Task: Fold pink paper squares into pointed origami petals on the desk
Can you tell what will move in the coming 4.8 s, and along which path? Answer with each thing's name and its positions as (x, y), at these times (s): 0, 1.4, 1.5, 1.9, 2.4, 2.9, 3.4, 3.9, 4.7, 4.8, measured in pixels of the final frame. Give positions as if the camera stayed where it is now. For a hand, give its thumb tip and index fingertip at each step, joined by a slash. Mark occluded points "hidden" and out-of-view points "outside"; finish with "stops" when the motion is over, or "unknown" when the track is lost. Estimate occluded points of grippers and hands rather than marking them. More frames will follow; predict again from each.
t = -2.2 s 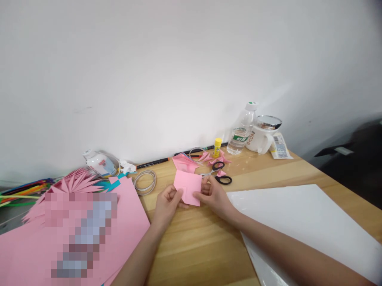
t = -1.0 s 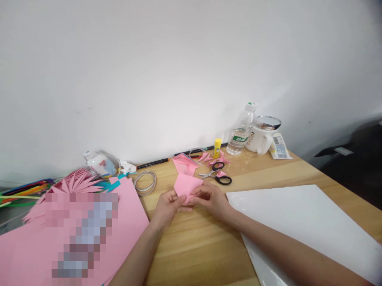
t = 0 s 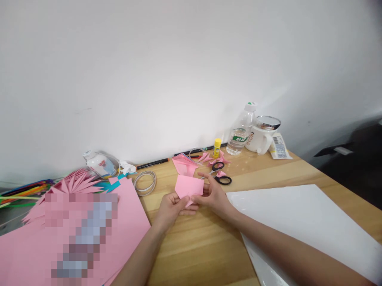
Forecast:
folded pink paper square: (189, 188) (196, 197) (196, 197) (195, 196) (195, 195) (197, 193) (196, 193) (197, 193) (194, 188) (194, 188)
left hand: (193, 198)/(194, 199) (196, 207)/(194, 208) (196, 207)/(194, 208) (195, 206)/(195, 207) (194, 205)/(194, 207) (193, 201)/(196, 204) (194, 206)/(196, 202) (195, 205)/(198, 207) (194, 200)/(191, 204) (194, 201)/(191, 204)
right hand: (193, 197)/(198, 176) (193, 199)/(200, 204) (193, 197)/(201, 204) (193, 207)/(194, 201) (193, 206)/(196, 202) (193, 198)/(197, 199) (194, 196)/(199, 198) (194, 198)/(196, 195) (194, 201)/(196, 178) (194, 201)/(195, 178)

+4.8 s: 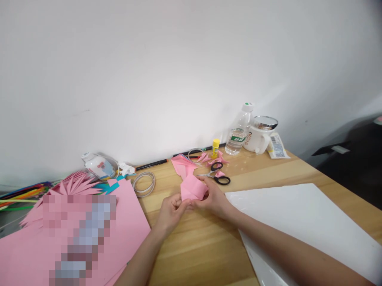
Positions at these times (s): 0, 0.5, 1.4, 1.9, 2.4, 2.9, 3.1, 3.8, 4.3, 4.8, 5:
folded pink paper square: (193, 188) (190, 187) (192, 198) (187, 207) (192, 192) stops
left hand: (193, 202)/(191, 205) (190, 199)/(190, 199) (187, 198)/(182, 208) (183, 192)/(184, 198) (186, 201)/(189, 192) (190, 208)/(190, 194) (191, 207)/(193, 197) (189, 198)/(186, 184) (189, 198)/(178, 178) (189, 198)/(181, 188) (189, 197)/(184, 194)
right hand: (193, 202)/(194, 179) (197, 200)/(193, 181) (195, 192)/(198, 177) (192, 203)/(187, 196) (198, 190)/(193, 184) (197, 193)/(193, 187) (195, 195)/(192, 187) (194, 195)/(192, 188) (190, 205)/(190, 189) (191, 202)/(191, 190) (192, 201)/(191, 189)

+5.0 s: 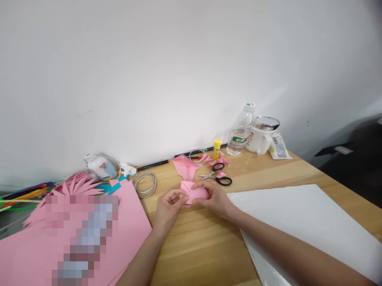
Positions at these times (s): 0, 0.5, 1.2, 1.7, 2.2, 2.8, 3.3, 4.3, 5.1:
left hand: (190, 198)/(185, 194) (191, 198)/(188, 193) (192, 199)/(189, 194) (193, 199)/(190, 195) (195, 203)/(191, 196) (194, 204)/(189, 188) (191, 200)/(182, 183) (190, 199)/(183, 184) (190, 199)/(185, 199)

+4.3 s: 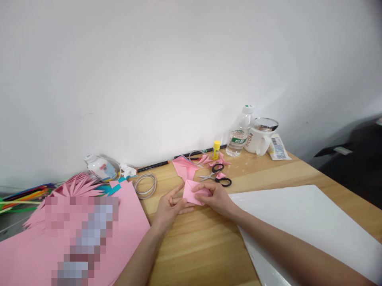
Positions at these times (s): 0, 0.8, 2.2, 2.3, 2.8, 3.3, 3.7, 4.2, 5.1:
folded pink paper square: (194, 193) (194, 196) (193, 200) (193, 201) (193, 201) (193, 201) stops
left hand: (190, 200)/(183, 185) (190, 200)/(185, 199) (191, 205)/(185, 202) (191, 204)/(185, 202) (192, 206)/(186, 202) (192, 205)/(185, 203) (191, 202)/(186, 202) (191, 204)/(187, 204) (192, 203)/(193, 206)
right hand: (197, 196)/(193, 192) (195, 199)/(193, 194) (194, 204)/(191, 198) (194, 204)/(190, 198) (194, 204)/(189, 200) (193, 204)/(189, 202) (194, 203)/(191, 202) (195, 200)/(192, 198) (195, 201)/(191, 199)

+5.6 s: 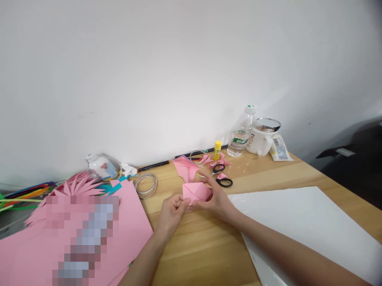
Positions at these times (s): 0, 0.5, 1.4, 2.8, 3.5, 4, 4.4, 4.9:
folded pink paper square: (196, 194) (197, 192) (189, 190) (200, 202) (202, 215) (193, 205) (187, 196) (185, 195)
left hand: (192, 200)/(191, 204) (193, 200)/(191, 209) (189, 196)/(186, 195) (191, 204)/(190, 193) (197, 205)/(194, 214) (187, 196)/(186, 203) (186, 194)/(191, 195) (185, 194)/(189, 191)
right hand: (194, 203)/(198, 175) (195, 203)/(199, 177) (197, 198)/(194, 182) (195, 202)/(193, 197) (197, 201)/(194, 199) (195, 198)/(195, 191) (197, 197)/(191, 197) (193, 208)/(190, 202)

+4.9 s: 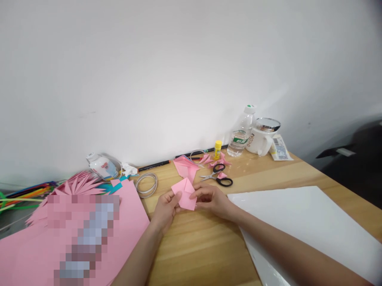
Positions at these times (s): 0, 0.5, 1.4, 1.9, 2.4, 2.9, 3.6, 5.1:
folded pink paper square: (186, 194) (188, 192) (188, 191) (193, 193) (193, 193) (194, 192) (194, 192) (192, 193)
left hand: (185, 193)/(189, 190) (192, 200)/(195, 192) (193, 201)/(193, 197) (192, 200)/(190, 196) (191, 199)/(190, 196) (191, 200)/(191, 196) (191, 200)/(192, 194) (194, 201)/(196, 198)
right hand: (193, 207)/(190, 201) (194, 197)/(197, 199) (193, 200)/(197, 200) (195, 198)/(193, 192) (195, 198)/(192, 192) (195, 198)/(192, 192) (197, 197)/(193, 190) (197, 204)/(189, 184)

